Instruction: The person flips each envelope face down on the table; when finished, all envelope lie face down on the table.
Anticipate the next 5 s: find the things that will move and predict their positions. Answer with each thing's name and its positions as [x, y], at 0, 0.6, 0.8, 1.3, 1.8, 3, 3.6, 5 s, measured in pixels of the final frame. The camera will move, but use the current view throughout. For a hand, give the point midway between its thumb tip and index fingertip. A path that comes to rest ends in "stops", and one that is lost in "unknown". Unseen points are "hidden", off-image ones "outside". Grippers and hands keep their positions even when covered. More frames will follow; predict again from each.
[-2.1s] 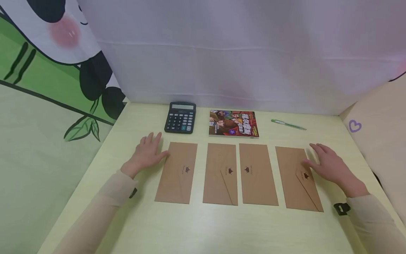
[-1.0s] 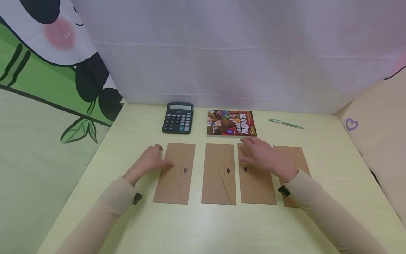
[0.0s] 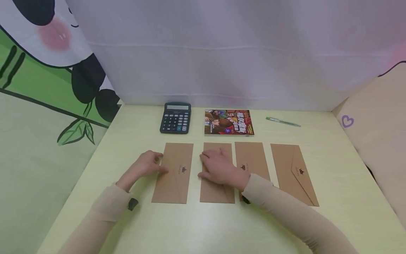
brown paper envelope: [173, 171] [173, 171] [173, 171] [173, 171] [173, 171] [175, 171] [177, 169] [181, 166]
left hand: [160, 162] [161, 164] [161, 165] [160, 166] [158, 163] [155, 160] [160, 155] [176, 155]
right hand: [194, 164] [186, 170] stops

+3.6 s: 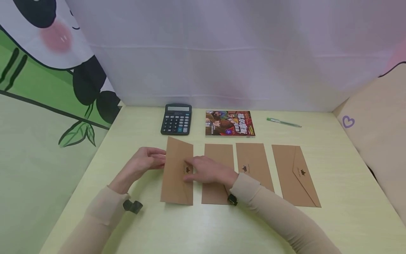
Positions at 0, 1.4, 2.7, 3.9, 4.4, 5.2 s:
left hand: [161, 156] [178, 156] [177, 157] [164, 164] [160, 165] [160, 166]
right hand: [178, 168] [176, 162] [176, 152] [183, 160] [184, 165] [187, 175]

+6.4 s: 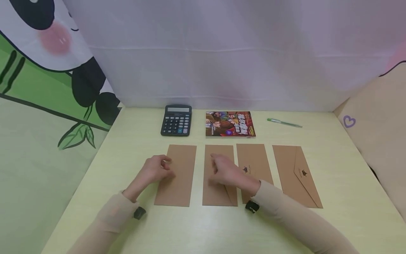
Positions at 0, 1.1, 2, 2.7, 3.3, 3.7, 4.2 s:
left hand: [167, 166] [197, 179] [201, 176] [201, 177] [201, 181] stops
right hand: [204, 170] [225, 171] [226, 170] [225, 170] [226, 167] stops

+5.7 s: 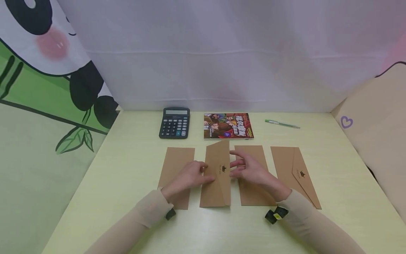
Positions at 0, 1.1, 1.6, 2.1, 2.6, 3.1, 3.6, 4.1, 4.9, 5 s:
left hand: [206, 171] [210, 164] [211, 161] [210, 159] [208, 159] [202, 157] [197, 161] [195, 168] [195, 175] [195, 176]
right hand: [223, 162] [210, 170] [210, 169] [209, 167] [209, 168] [211, 171] [213, 173] [216, 174] stops

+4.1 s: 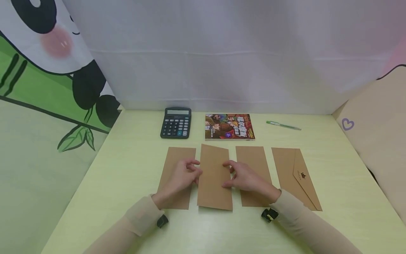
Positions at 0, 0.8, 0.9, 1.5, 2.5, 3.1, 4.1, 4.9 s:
left hand: [196, 168] [196, 175] [196, 176] [197, 176] [199, 173] [220, 174] [234, 181] [229, 180]
right hand: [217, 174] [217, 173] [217, 173] [217, 173] [221, 174] [244, 169] [260, 171] [260, 173]

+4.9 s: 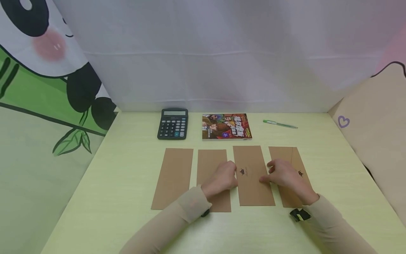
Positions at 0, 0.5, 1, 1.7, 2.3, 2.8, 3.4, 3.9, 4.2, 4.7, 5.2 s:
left hand: [227, 180] [228, 179] [230, 181] [243, 177] [243, 171] [243, 166] [244, 162] [246, 163] [243, 162] [241, 157] [238, 156]
right hand: [258, 172] [258, 172] [259, 168] [262, 161] [255, 167] [249, 174] [245, 172] [244, 172] [244, 169] stops

